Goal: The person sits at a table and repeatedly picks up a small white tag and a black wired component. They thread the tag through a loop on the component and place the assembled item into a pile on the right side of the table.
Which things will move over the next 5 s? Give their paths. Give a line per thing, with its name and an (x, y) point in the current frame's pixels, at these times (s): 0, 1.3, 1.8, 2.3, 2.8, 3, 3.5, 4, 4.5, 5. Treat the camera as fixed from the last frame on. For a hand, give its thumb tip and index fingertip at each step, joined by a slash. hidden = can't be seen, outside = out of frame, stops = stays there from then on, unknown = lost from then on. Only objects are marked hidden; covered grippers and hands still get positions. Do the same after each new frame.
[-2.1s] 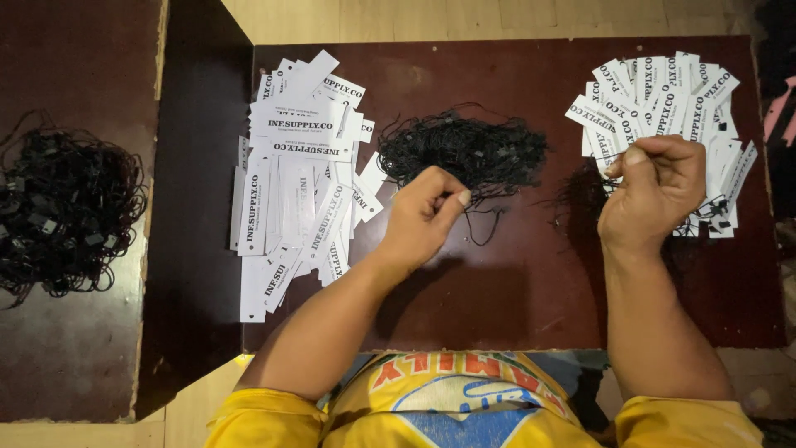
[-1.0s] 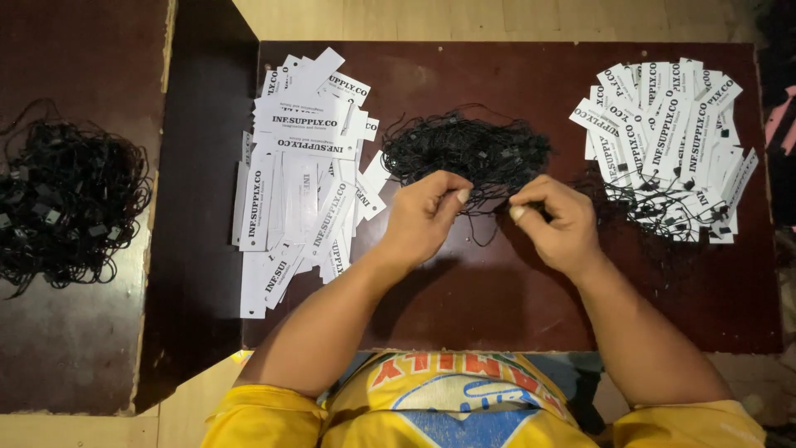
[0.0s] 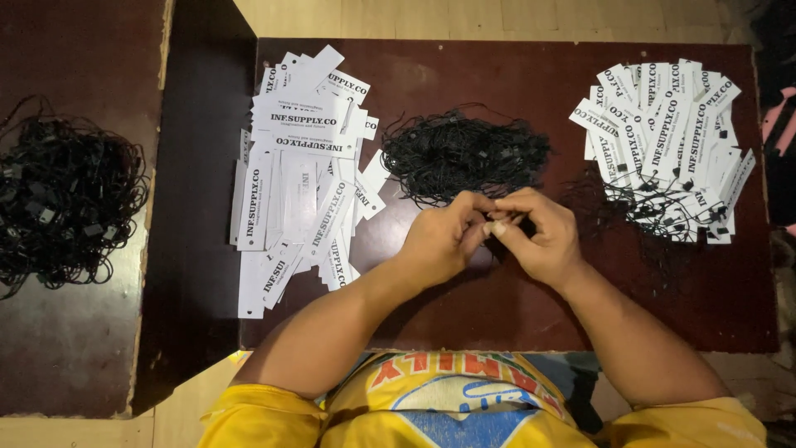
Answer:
white INF.SUPPLY.CO paper tag: (307, 143) (307, 143) (307, 143) (307, 143) (294, 133) (287, 128) (335, 113) (348, 111) (350, 120) (350, 117)
black string loop with plastic seal: (493, 221) (473, 224) (479, 230) (435, 234) (446, 217) stops
left hand: (487, 228)/(492, 208) (457, 192)/(458, 177) (366, 148)/(338, 133) (353, 150)/(345, 146) (336, 136)/(337, 140) (327, 124)/(324, 134) (306, 122)/(314, 130) (355, 137)/(352, 136) (374, 150)/(363, 153) (345, 145)/(342, 143)
right hand: (493, 221)/(496, 205) (483, 221)/(484, 229) (484, 221)/(482, 229) (436, 242)/(442, 243) (457, 203)/(456, 210) stops

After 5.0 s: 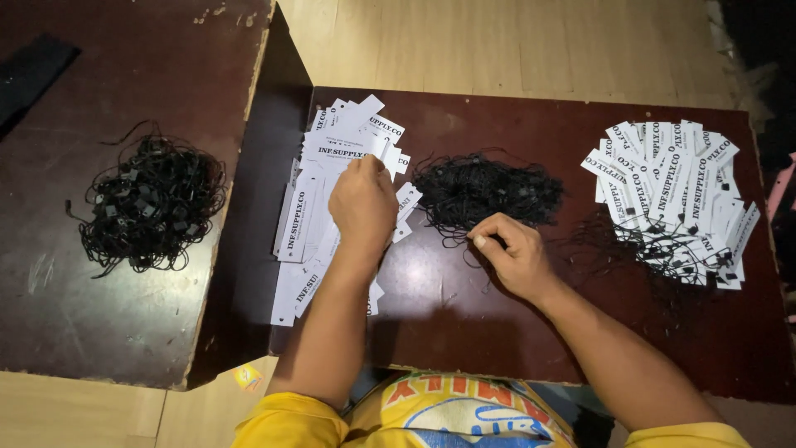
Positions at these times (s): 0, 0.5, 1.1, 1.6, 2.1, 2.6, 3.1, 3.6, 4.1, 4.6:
white INF.SUPPLY.CO paper tag: (384, 154) (382, 165) (438, 233) (461, 245) (462, 249) stops
black string loop with plastic seal: (470, 246) (470, 247) (474, 245) (488, 246) stops
left hand: (381, 176)/(378, 174) (401, 213)/(389, 194) (460, 215)/(464, 210) (482, 225)/(490, 215) (484, 229)/(489, 223) stops
right hand: (477, 235)/(477, 243) (477, 234)/(476, 243) (483, 233)/(481, 239) (492, 229)/(491, 236) (494, 225)/(492, 234) (493, 227)/(494, 233) (493, 228)/(494, 231) (496, 226)/(496, 232) (495, 225)/(495, 231) (489, 230)/(491, 235)

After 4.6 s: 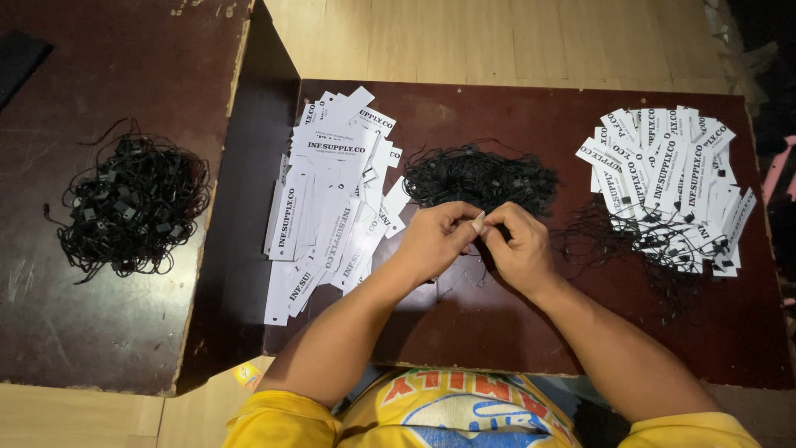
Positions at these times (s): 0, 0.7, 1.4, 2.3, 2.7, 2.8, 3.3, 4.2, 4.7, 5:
white INF.SUPPLY.CO paper tag: (456, 245) (456, 249) (456, 248) (456, 249) (456, 249) (460, 255) (472, 259) stops

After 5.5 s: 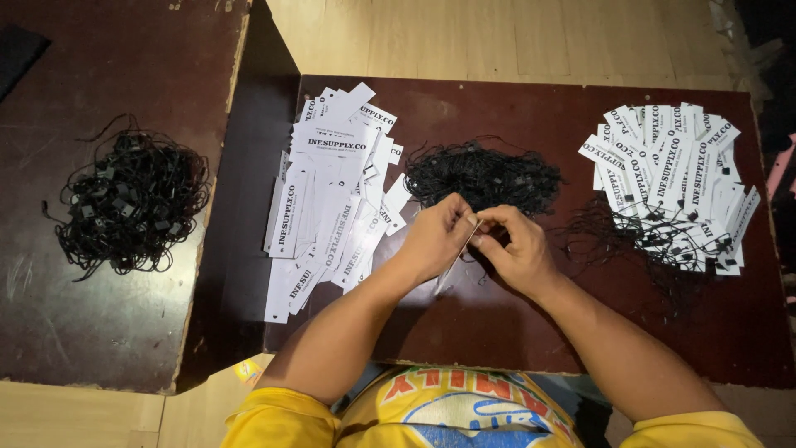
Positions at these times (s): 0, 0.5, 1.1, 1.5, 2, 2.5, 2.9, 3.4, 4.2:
white INF.SUPPLY.CO paper tag: (456, 258) (456, 262) (448, 258) (453, 226) (468, 210) stops
black string loop with plastic seal: (478, 228) (477, 227) (472, 227) (458, 218) (455, 224) (473, 227) (486, 235) stops
left hand: (474, 219)/(473, 224) (468, 216)/(467, 222) (460, 206)/(462, 211) (428, 179)/(432, 182) (418, 170)/(414, 177) (459, 212)/(465, 204) (483, 233)/(484, 227) (479, 233)/(476, 242) (474, 229)/(467, 234)
right hand: (479, 236)/(481, 216) (481, 233)/(487, 236) (480, 229)/(481, 239) (488, 225)/(487, 232) (496, 219)/(495, 225) (500, 215)/(498, 220) (501, 216)/(499, 222) (499, 217)/(499, 221) (497, 221)/(501, 220)

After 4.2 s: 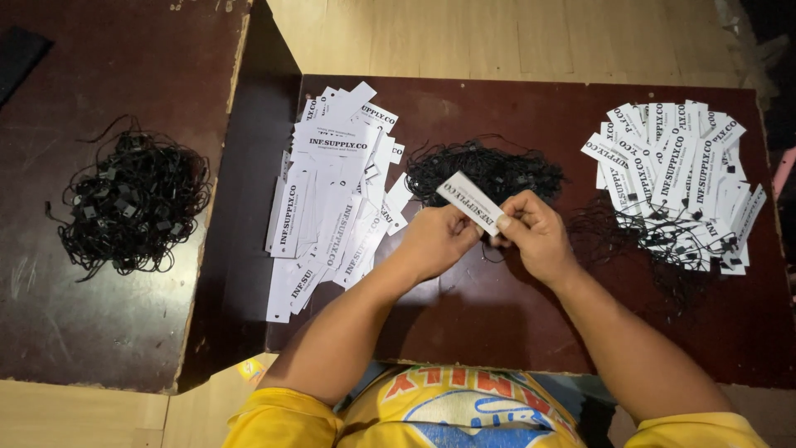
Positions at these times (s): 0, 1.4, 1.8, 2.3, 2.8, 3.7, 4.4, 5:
white INF.SUPPLY.CO paper tag: (471, 204) (512, 167) (509, 170) (506, 172) (501, 174) (495, 177) (502, 172) (492, 179)
black string loop with plastic seal: (489, 238) (500, 224) (500, 223) (499, 223) stops
right hand: (498, 220)/(502, 219) (521, 198)/(527, 198) (519, 199)/(524, 199) (516, 201)/(522, 200) (514, 204)/(519, 203) (512, 204)/(515, 205) (515, 201)/(519, 200) (510, 205)/(513, 204)

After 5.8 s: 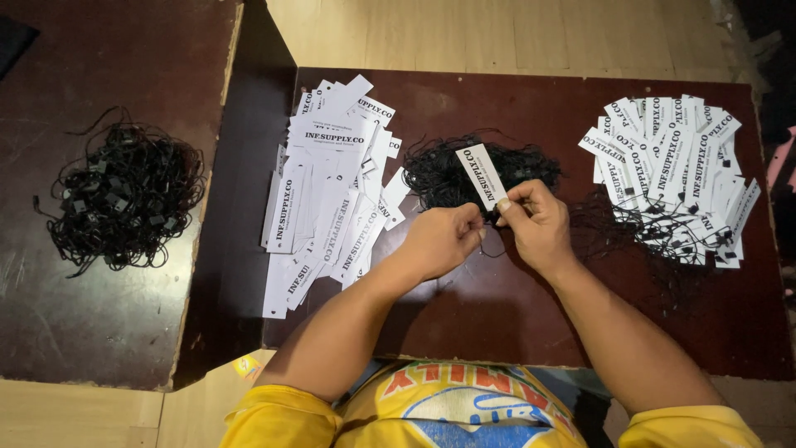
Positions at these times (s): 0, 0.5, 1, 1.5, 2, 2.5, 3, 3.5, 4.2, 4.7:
white INF.SUPPLY.CO paper tag: (483, 177) (481, 184) (485, 184) (493, 187) (553, 143) (707, 99) outside hidden hidden hidden
black string loop with plastic seal: (493, 220) (492, 224) (493, 228) (499, 231) (529, 204) (628, 179) (726, 165) hidden hidden hidden
left hand: (479, 235)/(476, 229) (480, 228)/(479, 225) (485, 218)/(473, 183) (496, 233)/(493, 214) (488, 224)/(493, 209) (481, 214)/(487, 200) (475, 204)/(481, 199) (461, 195)/(467, 185) (482, 223)/(488, 209) (482, 224)/(488, 212)
right hand: (504, 202)/(507, 203) (502, 207)/(505, 208) (497, 215)/(502, 213) (505, 211)/(512, 213) (551, 180)/(558, 179) (668, 148)/(684, 146) (782, 154)/(788, 154) (671, 149)/(668, 140) (527, 227)/(526, 224) (521, 232)/(529, 229)

